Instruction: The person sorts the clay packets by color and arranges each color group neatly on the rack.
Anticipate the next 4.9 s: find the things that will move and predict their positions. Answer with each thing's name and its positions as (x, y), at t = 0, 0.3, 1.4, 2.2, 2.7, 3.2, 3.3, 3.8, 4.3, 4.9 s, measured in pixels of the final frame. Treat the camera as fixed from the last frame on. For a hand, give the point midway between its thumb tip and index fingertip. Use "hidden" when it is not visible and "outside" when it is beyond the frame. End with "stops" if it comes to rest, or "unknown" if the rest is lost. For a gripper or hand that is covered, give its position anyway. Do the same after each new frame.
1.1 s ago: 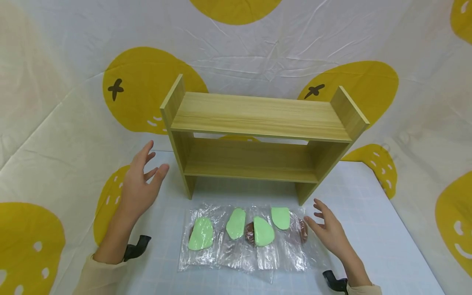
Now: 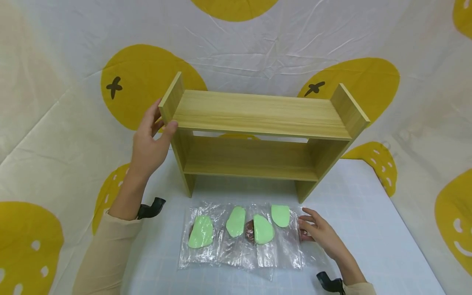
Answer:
green clay packet: (282, 226) (282, 226) (282, 225) (282, 224) (279, 223) (278, 221) (277, 219) (273, 208) (266, 187) (252, 137)
right hand: (301, 217) (298, 218) (298, 223) (296, 224) (295, 221) (294, 217) (293, 216) (289, 204) (288, 181) (273, 127)

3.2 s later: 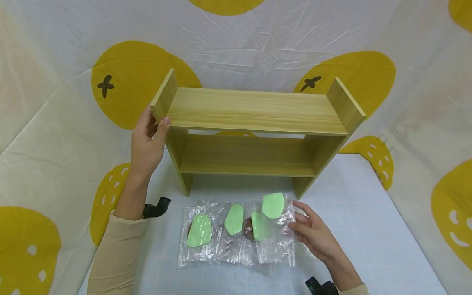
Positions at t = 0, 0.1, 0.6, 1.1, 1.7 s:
green clay packet: (275, 218) (275, 217) (270, 206) (262, 185) (247, 135)
right hand: (291, 214) (290, 213) (287, 201) (285, 179) (268, 125)

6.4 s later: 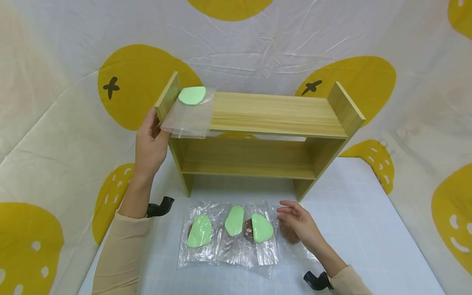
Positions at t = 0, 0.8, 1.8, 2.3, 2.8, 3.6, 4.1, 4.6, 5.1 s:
green clay packet: (263, 231) (263, 231) (259, 228) (259, 228) (258, 228) (258, 220) (262, 211) (264, 187) (261, 164)
right hand: (280, 210) (275, 219) (269, 225) (268, 226) (268, 226) (268, 218) (275, 210) (280, 187) (280, 159)

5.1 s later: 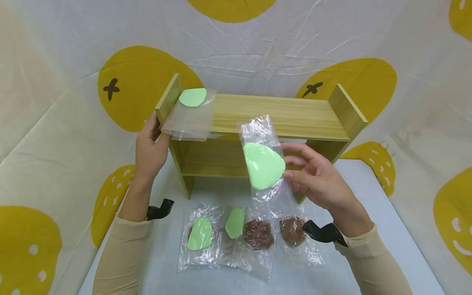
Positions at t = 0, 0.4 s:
green clay packet: (264, 168) (265, 129)
right hand: (282, 162) (283, 122)

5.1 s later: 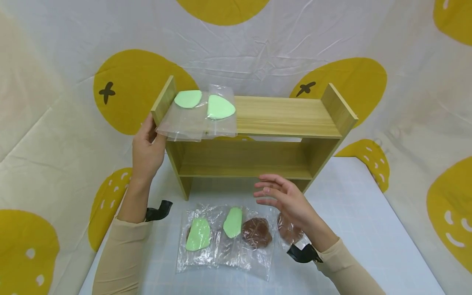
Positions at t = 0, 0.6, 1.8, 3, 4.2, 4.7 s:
green clay packet: (232, 231) (232, 231) (231, 230) (230, 228) (250, 213) (257, 205)
right hand: (260, 185) (255, 201) (244, 214) (238, 221) (258, 204) (267, 195)

